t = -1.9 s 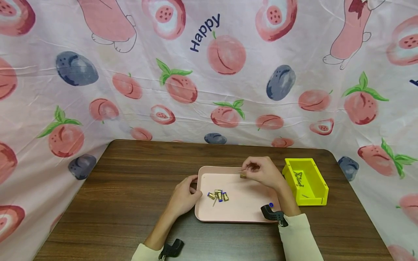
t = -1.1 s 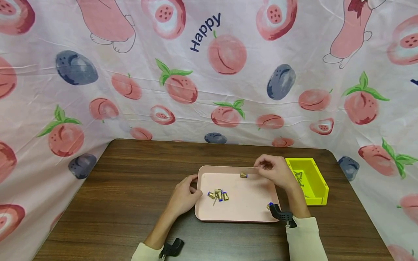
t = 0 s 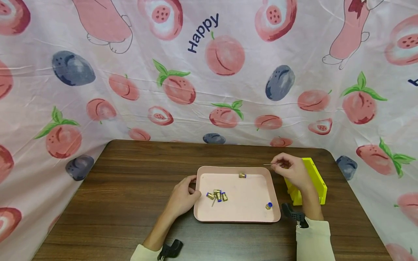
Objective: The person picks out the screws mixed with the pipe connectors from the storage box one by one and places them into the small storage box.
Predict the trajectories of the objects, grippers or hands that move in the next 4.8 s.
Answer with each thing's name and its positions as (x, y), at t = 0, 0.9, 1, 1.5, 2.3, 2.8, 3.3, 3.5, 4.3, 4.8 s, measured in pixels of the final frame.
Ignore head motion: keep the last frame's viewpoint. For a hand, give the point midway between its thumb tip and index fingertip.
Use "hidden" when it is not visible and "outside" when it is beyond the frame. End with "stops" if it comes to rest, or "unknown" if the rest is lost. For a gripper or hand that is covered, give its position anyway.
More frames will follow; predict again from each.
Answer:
small silver screw: (269, 165) (293, 163) (295, 164) (300, 169) (301, 169) (299, 173) hidden hidden hidden hidden
right hand: (264, 164) (289, 163) (291, 164) (297, 164) (298, 165) (296, 164) (276, 160) (269, 161) (244, 168) (231, 174)

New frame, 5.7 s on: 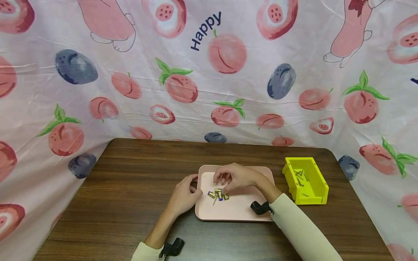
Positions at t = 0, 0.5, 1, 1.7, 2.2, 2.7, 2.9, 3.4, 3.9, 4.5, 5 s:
small silver screw: (215, 201) (215, 201) (215, 201) (215, 201) (215, 202) (215, 200) (215, 200) (215, 197) (217, 185) (222, 182) (228, 178)
right hand: (212, 187) (211, 197) (211, 197) (211, 197) (211, 198) (212, 197) (213, 197) (212, 192) (214, 183) (220, 181) (224, 177)

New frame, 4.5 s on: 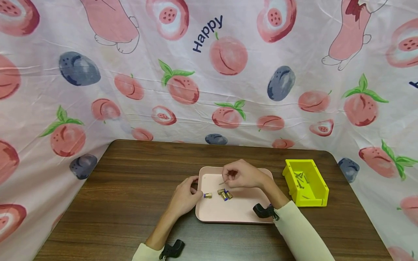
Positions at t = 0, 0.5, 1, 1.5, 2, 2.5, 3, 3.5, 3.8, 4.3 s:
small silver screw: (223, 183) (229, 179) (236, 176) (247, 172) (261, 168) (277, 167) (295, 168) (301, 174) stops
right hand: (220, 181) (225, 178) (232, 176) (242, 172) (256, 169) (272, 167) (290, 167) (297, 165) stops

